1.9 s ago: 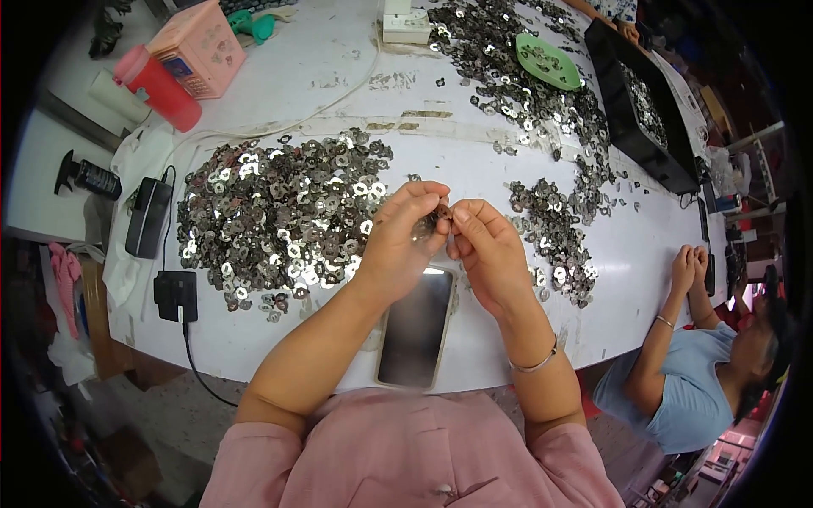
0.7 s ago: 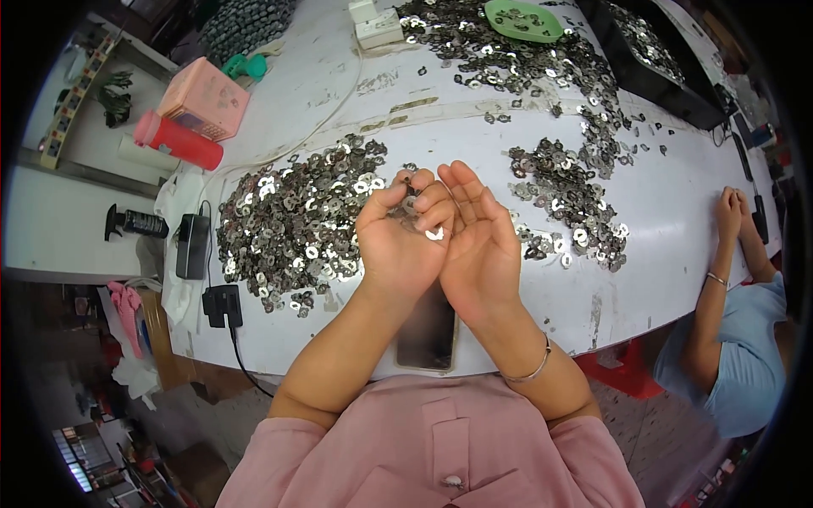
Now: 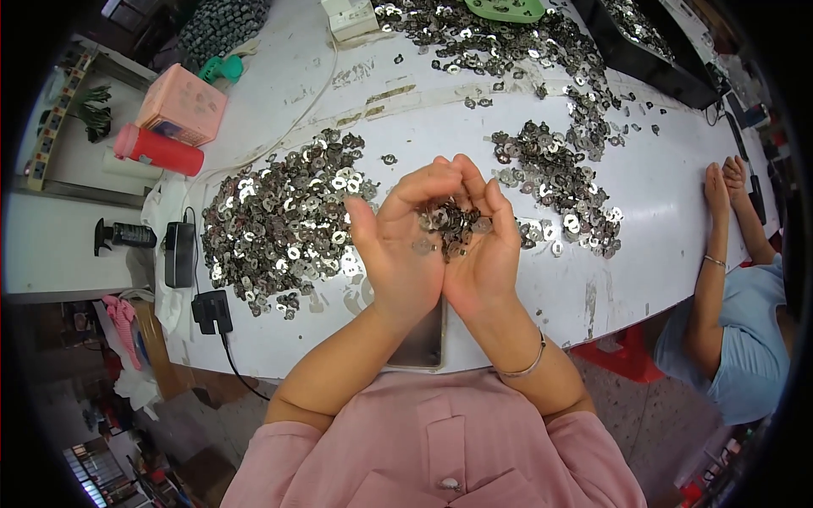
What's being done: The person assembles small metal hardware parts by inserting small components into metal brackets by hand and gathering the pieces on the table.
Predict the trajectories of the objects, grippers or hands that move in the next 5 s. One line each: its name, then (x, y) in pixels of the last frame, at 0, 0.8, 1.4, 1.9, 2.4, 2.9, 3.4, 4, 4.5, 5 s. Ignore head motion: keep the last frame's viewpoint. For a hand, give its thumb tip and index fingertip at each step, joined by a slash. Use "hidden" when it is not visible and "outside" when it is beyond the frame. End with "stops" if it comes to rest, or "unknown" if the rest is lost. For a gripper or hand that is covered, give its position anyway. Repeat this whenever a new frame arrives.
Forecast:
handful of small metal brackets: (451, 225) (458, 227) (460, 228) (462, 233) (439, 234) (441, 237) (541, 242) hidden hidden hidden
left hand: (337, 200)/(444, 193) (346, 323)/(399, 150) (422, 231)/(383, 147) (435, 286)/(368, 175) (381, 202)/(364, 145) (347, 232)/(341, 146) (446, 293)/(435, 271) (453, 282)/(459, 274) (452, 268)/(457, 245) (454, 275)/(462, 251)
right hand: (500, 182)/(455, 160) (497, 180)/(442, 164) (485, 186)/(440, 159) (491, 186)/(448, 161) (465, 189)/(418, 183) (471, 190)/(426, 182) (555, 188)/(546, 201) unknown

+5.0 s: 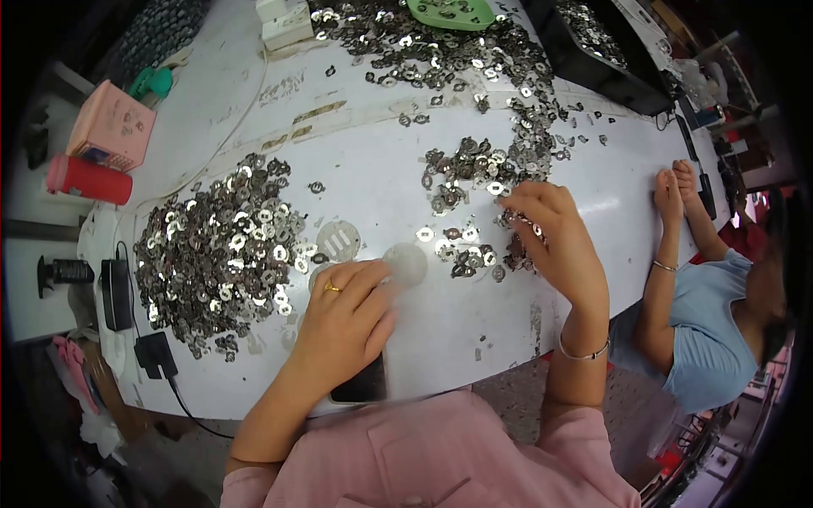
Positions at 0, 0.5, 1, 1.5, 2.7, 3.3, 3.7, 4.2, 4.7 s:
left hand: (391, 310)/(397, 286) (423, 318)/(434, 292) (434, 308)/(442, 282) (424, 303)/(437, 276) (415, 294)/(432, 274) (433, 343)/(445, 315) (411, 359)/(419, 334) (385, 255)/(389, 227) (408, 265)/(409, 237)
right hand: (522, 227)/(510, 208) (535, 251)/(530, 223) (560, 233)/(543, 198) (546, 265)/(528, 238) (558, 298)/(555, 279) (565, 289)/(563, 280) (559, 287)/(556, 278) (554, 283)/(550, 273) (471, 231)/(465, 223)

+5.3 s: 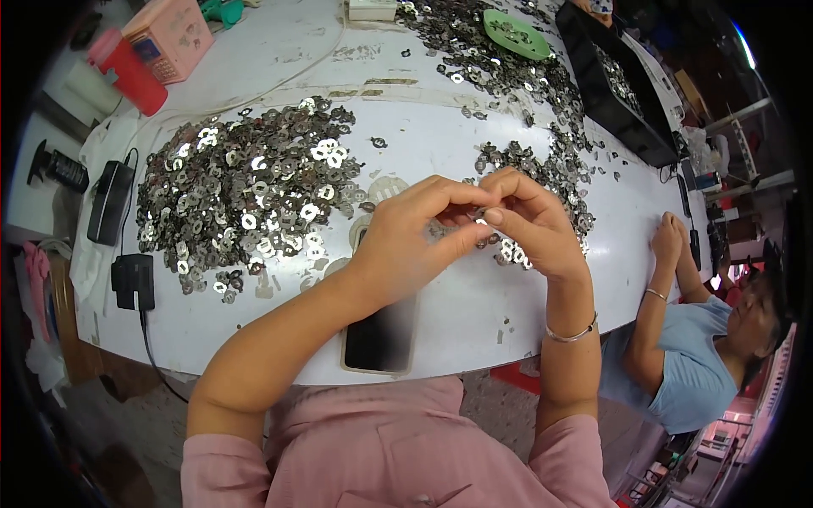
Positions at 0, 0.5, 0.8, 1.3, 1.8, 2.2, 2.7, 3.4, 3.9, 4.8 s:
small bunch of metal brackets: hidden hidden (392, 188) (412, 182) (432, 177) (406, 187) (408, 199) (410, 217) (422, 235) (413, 226)
dark oval metal bracket: hidden hidden hidden hidden hidden hidden hidden hidden (474, 201) (435, 201)
left hand: (479, 226)/(482, 195) (404, 162)/(418, 157) (385, 148)/(399, 158) (446, 211)/(442, 187) (422, 176)/(424, 170) (400, 164)/(414, 161) (433, 193)/(437, 182) (421, 173)/(427, 184) (446, 196)/(450, 200) (435, 194)/(449, 183)
right hand: (494, 213)/(490, 206) (502, 174)/(499, 165) (480, 190)/(479, 179) (478, 192)/(474, 184) (482, 186)/(472, 172) (487, 196)/(483, 187) (477, 207)/(477, 198) (477, 234)/(477, 218) (476, 204)/(467, 184) (476, 197)/(471, 175)

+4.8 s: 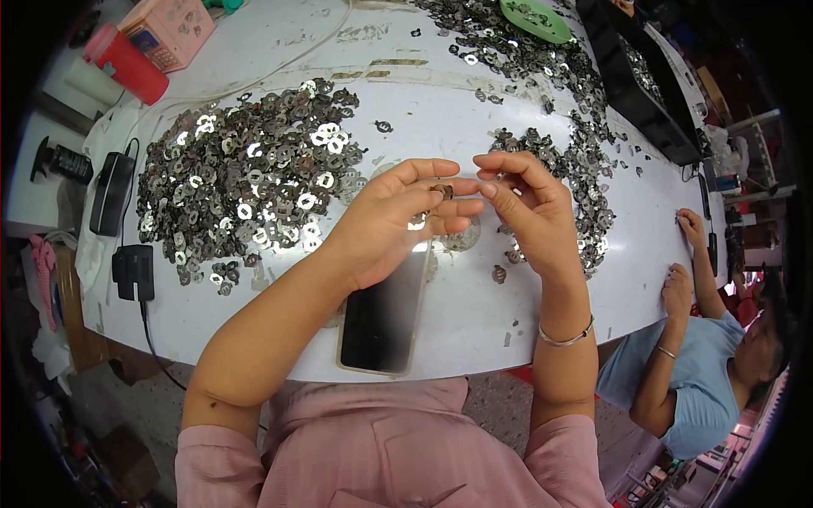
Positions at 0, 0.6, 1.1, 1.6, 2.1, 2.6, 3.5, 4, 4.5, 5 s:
small bunch of metal brackets: (418, 218) (421, 229) hidden hidden hidden hidden (436, 190) hidden hidden hidden
dark oval metal bracket: (442, 192) (461, 193) (463, 187) (460, 191) (462, 193) (505, 204) hidden hidden hidden hidden
left hand: (442, 184)/(458, 172) (455, 191)/(468, 184) (455, 197)/(463, 179) (446, 197)/(455, 171) (454, 205)/(456, 190) (469, 205)/(461, 206) (437, 173)/(444, 187) (407, 174)/(402, 174) (410, 157)/(426, 167) (428, 177)/(431, 177)
right hand: (488, 188)/(482, 163) (479, 192)/(476, 185) (491, 176)/(480, 181) (481, 185)/(473, 187) (481, 183)/(473, 181) (559, 147)/(500, 131) (507, 182)/(501, 165) (491, 186)/(488, 183) (465, 184)/(464, 178) (452, 200)/(444, 181)

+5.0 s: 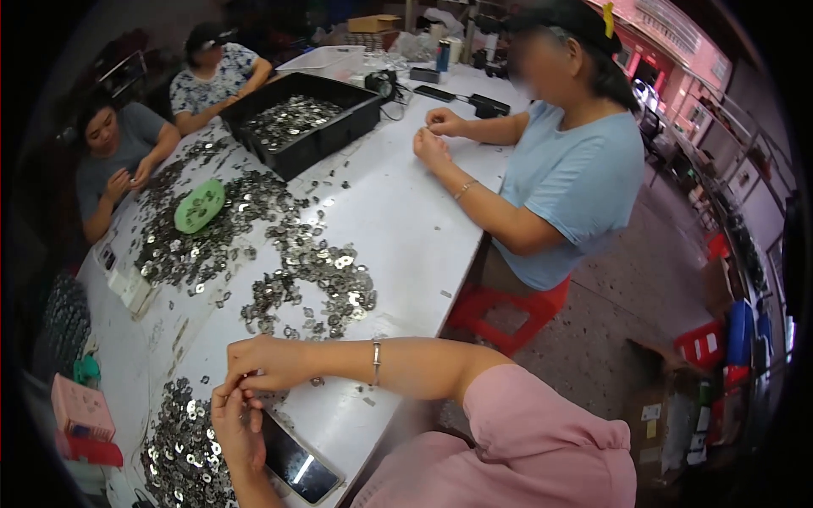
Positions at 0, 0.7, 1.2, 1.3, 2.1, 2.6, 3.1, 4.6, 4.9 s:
small oval metal bracket: hidden hidden hidden hidden hidden (250, 359) (247, 378) hidden hidden
left hand: (234, 387)/(237, 384) (232, 393)/(233, 387) (232, 394)/(231, 385) (234, 393)/(233, 383) (249, 392)/(246, 390) (230, 391)/(236, 380) (249, 387)/(246, 384) (223, 391)/(233, 384) (238, 386)/(242, 375)
right hand: (247, 387)/(233, 385) (262, 355)/(255, 355) (262, 359)/(254, 361) (261, 359)/(254, 361) (269, 359)/(262, 358) (261, 359)/(254, 356) (256, 377)/(242, 364) (271, 348)/(265, 341) (262, 354)/(261, 348)

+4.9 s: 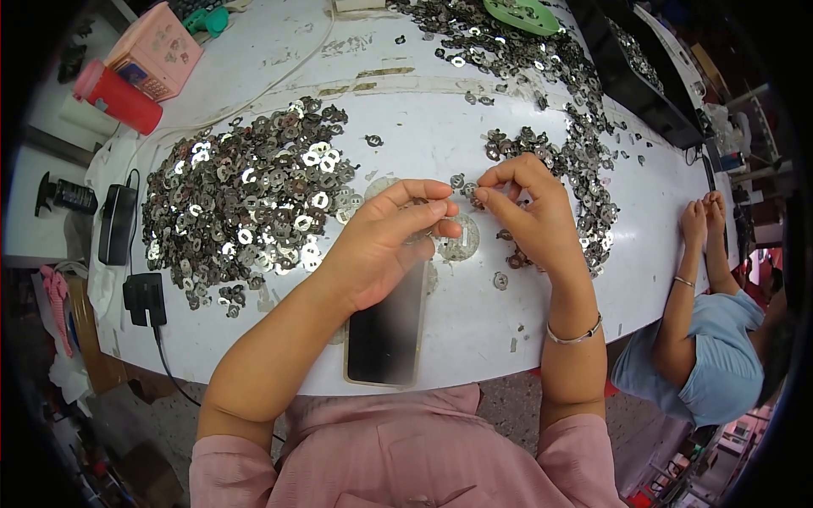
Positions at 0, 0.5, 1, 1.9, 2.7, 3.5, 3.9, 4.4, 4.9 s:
small bunch of metal brackets: (423, 229) (429, 231) (427, 232) (435, 235) (410, 212) (417, 225) (393, 205) (390, 211) (417, 226)
small oval metal bracket: (471, 193) (455, 202) (458, 204) (458, 207) hidden hidden hidden hidden hidden
small oval metal bracket: hidden hidden hidden hidden hidden hidden (441, 243) (440, 251) (465, 213)
left hand: (435, 199)/(446, 191) (434, 191)/(452, 202) (442, 204)/(449, 198) (443, 205)/(456, 200) (423, 203)/(430, 178) (431, 193)/(439, 190) (396, 175)/(395, 180) (395, 177)/(402, 177) (422, 186)/(434, 199)
right hand: (484, 196)/(488, 189) (474, 204)/(469, 197) (475, 206)/(469, 184) (476, 210)/(479, 186) (485, 190)/(475, 167) (466, 204)/(460, 193) (485, 215)/(479, 199) (462, 248)/(463, 237) (482, 222)/(483, 207)

